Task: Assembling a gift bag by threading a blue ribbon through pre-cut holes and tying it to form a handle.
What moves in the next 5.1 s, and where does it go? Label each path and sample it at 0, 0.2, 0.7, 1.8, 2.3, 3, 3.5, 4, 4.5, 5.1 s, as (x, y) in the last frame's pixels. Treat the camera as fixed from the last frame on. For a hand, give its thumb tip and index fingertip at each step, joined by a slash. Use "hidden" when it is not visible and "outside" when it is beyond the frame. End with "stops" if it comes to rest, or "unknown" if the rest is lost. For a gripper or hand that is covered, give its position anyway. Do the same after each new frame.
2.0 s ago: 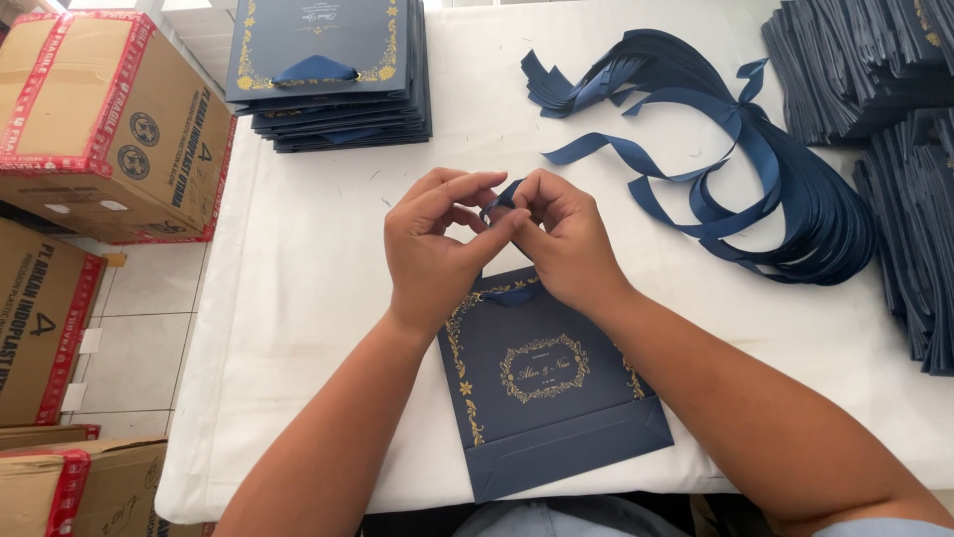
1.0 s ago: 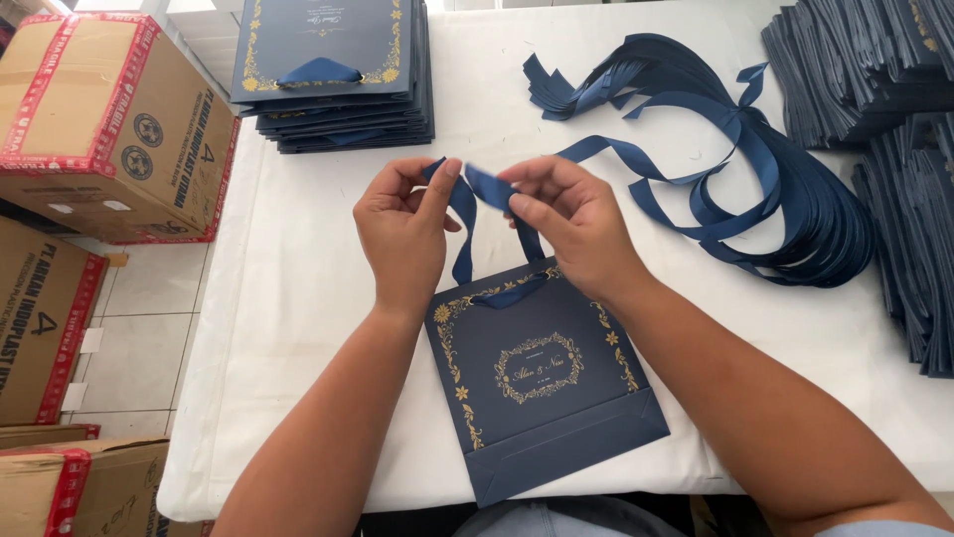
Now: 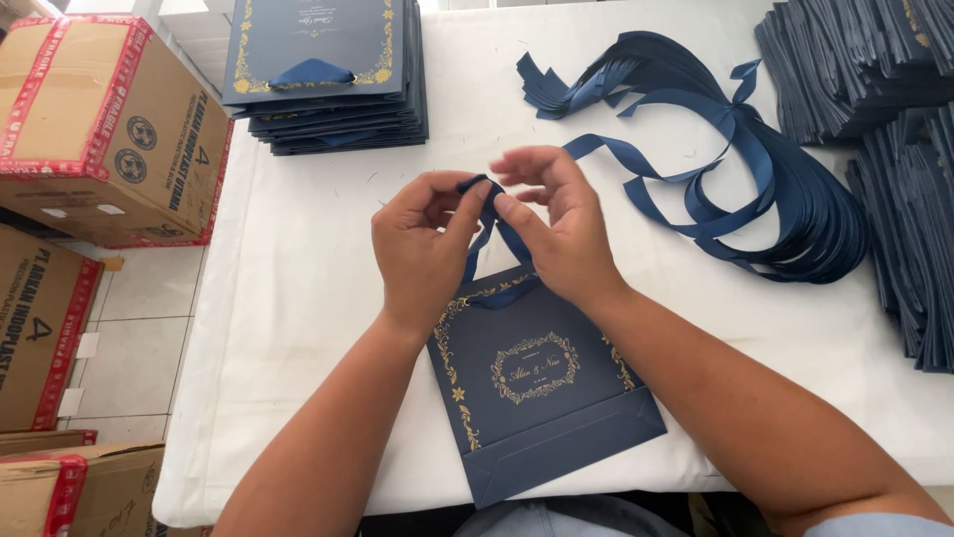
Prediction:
navy gift bag with gold floral border: (540, 380) (540, 380) (540, 380) (546, 370) (536, 318) (525, 319) (525, 339) (526, 336) (536, 331) (545, 346)
blue satin ribbon: (486, 197) (485, 197) (504, 217) (488, 207) (482, 189) (477, 219) (480, 229) (473, 216) (485, 212) (507, 217)
left hand: (487, 184)/(481, 178) (485, 184)/(476, 178) (494, 208)/(500, 183) (465, 172)/(465, 182) (431, 161)/(434, 173) (467, 234)/(466, 234) (473, 231)/(461, 236) (473, 212)/(439, 96) (473, 205)/(475, 117) (491, 209)/(477, 116)
right hand: (495, 193)/(504, 160) (491, 198)/(484, 195) (497, 202)/(493, 202) (476, 221)/(485, 214) (501, 200)/(498, 202) (469, 213)/(461, 201) (468, 240)/(475, 250) (491, 228)/(484, 250) (490, 227)/(490, 232) (490, 208)/(493, 202)

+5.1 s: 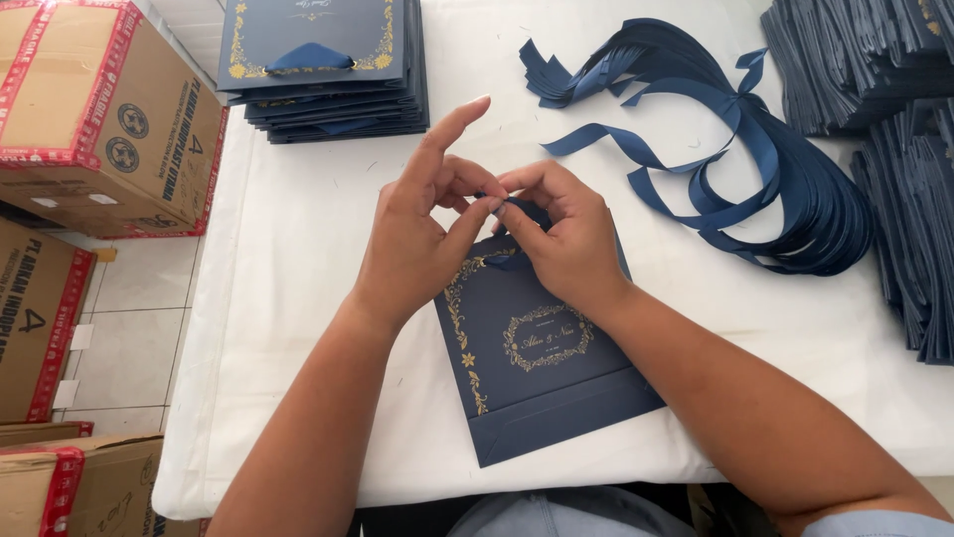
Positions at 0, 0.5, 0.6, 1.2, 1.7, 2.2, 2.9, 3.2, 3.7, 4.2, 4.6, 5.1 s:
navy gift bag with gold floral border: (549, 340) (550, 329) (550, 329) (550, 329) (555, 332) (570, 344) (551, 352) stops
blue satin ribbon: (510, 209) (506, 207) (509, 207) (522, 203) (506, 197) (503, 192) (513, 185) (509, 193) (505, 189) (529, 185) (521, 189) (520, 193)
left hand: (494, 201)/(480, 104) (485, 182)/(454, 127) (509, 187)/(506, 179) (514, 192)/(517, 181) (486, 176)/(494, 183) (486, 180)/(494, 187) (498, 186)/(496, 167) (499, 184)/(500, 182) (493, 174)/(496, 177) (522, 201)/(535, 203) (500, 191)/(515, 216) (504, 193)/(516, 223)
right hand: (493, 200)/(495, 194) (511, 197)/(513, 198) (512, 198)/(518, 196) (520, 192)/(534, 191) (513, 204)/(518, 194) (515, 183)/(508, 196) (526, 180)/(509, 193) (517, 199)/(505, 205) (517, 187)/(502, 191) (519, 188)/(528, 180) (526, 190)/(526, 178) (534, 178)/(535, 186)

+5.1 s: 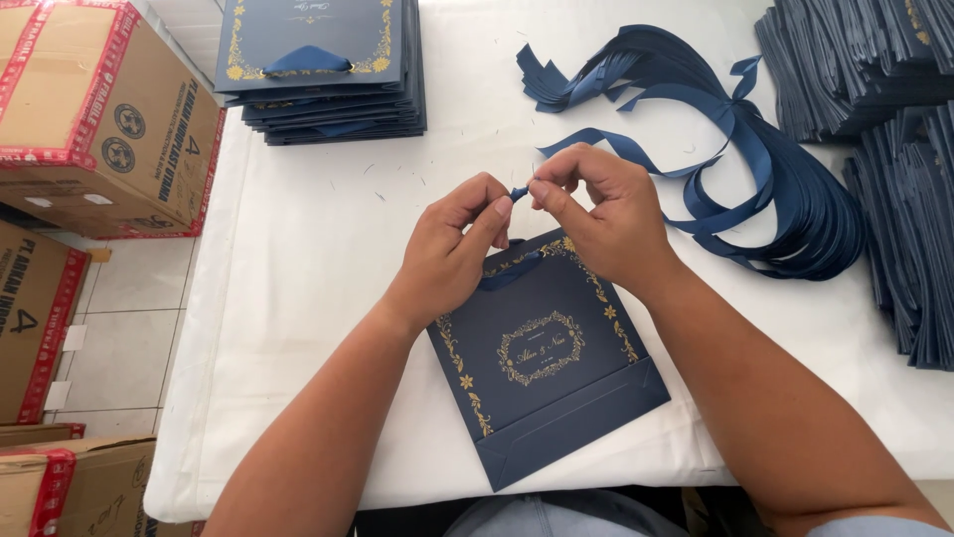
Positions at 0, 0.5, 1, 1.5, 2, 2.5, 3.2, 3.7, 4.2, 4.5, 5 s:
navy gift bag with gold floral border: (544, 355) (544, 355) (544, 355) (544, 355) (544, 355) (544, 355) (619, 316) (631, 344) (602, 333) (562, 266) (589, 342)
blue satin ribbon: (517, 195) (519, 193) (531, 204) (521, 211) (523, 200) (531, 197) (637, 335) (660, 435) (655, 393) (541, 243) hidden
left hand: (502, 195)/(513, 225) (507, 195)/(519, 223) (516, 206)/(529, 229) (512, 204)/(526, 229) (514, 205)/(524, 230) (536, 218)/(493, 177) (510, 394)/(575, 396) (553, 458)/(605, 478) (558, 399)/(553, 406) (456, 241)/(431, 269) (540, 269)/(497, 190)
right hand: (531, 181)/(532, 188) (522, 199)/(534, 183) (519, 210)/(522, 199) (526, 200)/(528, 191) (530, 191)/(532, 186) (564, 157)/(555, 167) (667, 352)/(682, 309) outside/(634, 379) (729, 508)/(717, 395) (646, 363)/(639, 328) (567, 514)/(555, 438)

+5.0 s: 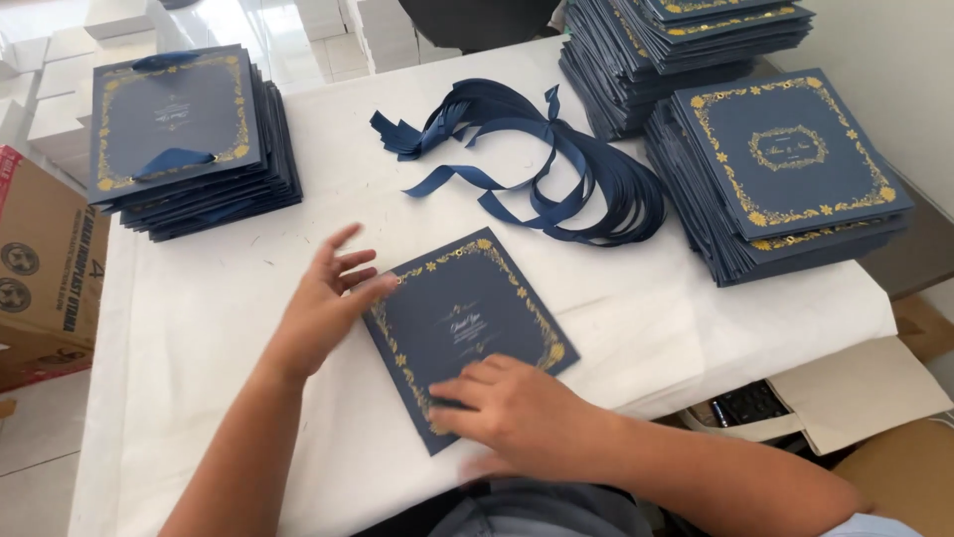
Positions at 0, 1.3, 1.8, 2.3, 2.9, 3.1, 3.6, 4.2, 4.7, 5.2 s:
blue satin ribbon: (499, 186) (433, 133) (416, 244) (482, 223) stops
left hand: (402, 281)/(359, 228) (407, 293)/(343, 211) (324, 260)/(339, 290) (401, 282)/(401, 302) (370, 268)/(348, 230) (372, 278)/(373, 263) (380, 276)/(384, 273) stops
right hand: (448, 472)/(435, 415) (437, 221)/(436, 230) (479, 194)/(481, 199) (401, 252)/(388, 220) (387, 264)/(388, 262) (391, 274)/(397, 270) (389, 282)/(385, 279) (397, 278)/(399, 279) stops

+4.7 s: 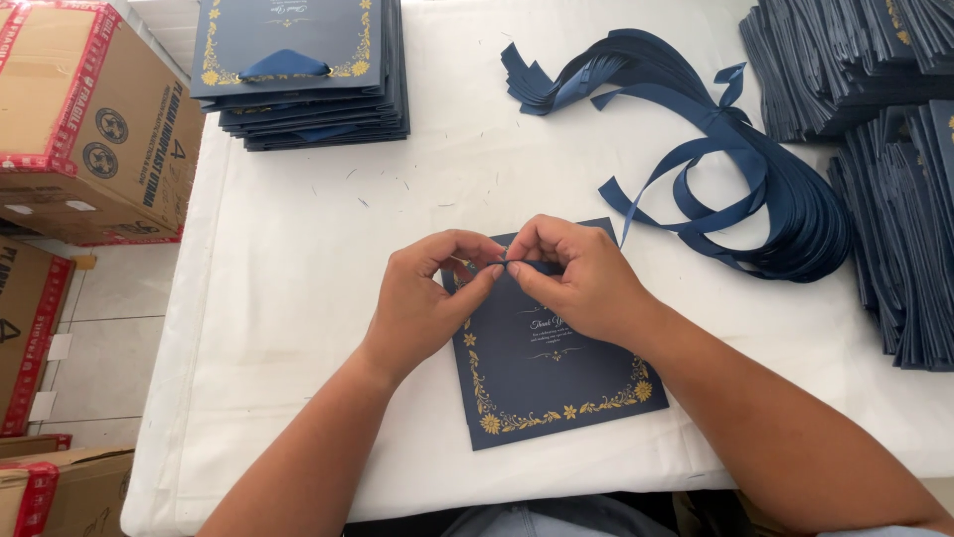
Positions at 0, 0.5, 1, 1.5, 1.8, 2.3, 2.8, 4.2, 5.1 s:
navy gift bag with gold floral border: (555, 333) (555, 333) (555, 333) (555, 333) (555, 333) (559, 339) (535, 349) (543, 373) (545, 368)
blue satin ribbon: (626, 228) (625, 227) (624, 224) (627, 225) (630, 219) (695, 201) (669, 222) (645, 222) (645, 218)
left hand: (501, 271)/(502, 253) (497, 263)/(501, 256) (486, 271)/(498, 258) (499, 263)/(501, 253) (500, 257)/(502, 251) (552, 281)/(535, 232) (491, 249)/(515, 255) (511, 276)/(526, 253) (529, 265)/(533, 224)
right hand: (515, 264)/(513, 263) (517, 262)/(514, 265) (514, 258)/(511, 260) (508, 258)/(511, 259) (519, 254)/(516, 255) (582, 239)/(595, 245) (541, 250)/(554, 252) (530, 270)/(541, 270) (531, 258)/(535, 253)

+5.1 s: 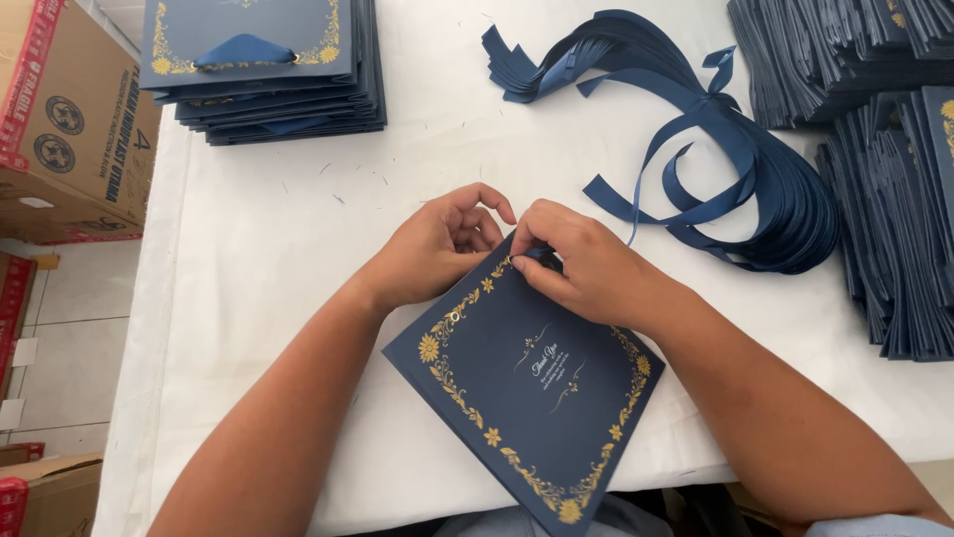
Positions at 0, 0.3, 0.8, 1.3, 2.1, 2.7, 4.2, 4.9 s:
navy gift bag with gold floral border: (534, 373) (532, 371) (530, 374) (530, 371) (532, 380) (525, 374) (580, 375) (580, 375)
blue satin ribbon: (635, 216) (631, 213) (595, 206) (552, 246) (515, 182) (475, 189) (520, 228) (519, 268)
left hand: (515, 267)/(519, 223) (506, 267)/(510, 217) (422, 228)/(430, 191) (481, 265)/(477, 259) (514, 261)/(508, 239) (464, 200)/(461, 174) (515, 266)/(469, 217) (498, 257)/(515, 288)
right hand: (518, 260)/(521, 254) (518, 283)/(506, 234) (514, 294)/(507, 251) (568, 251)/(553, 227) (505, 235)/(498, 207) (502, 271)/(502, 239) (566, 186)/(562, 172) (548, 257)/(524, 214)

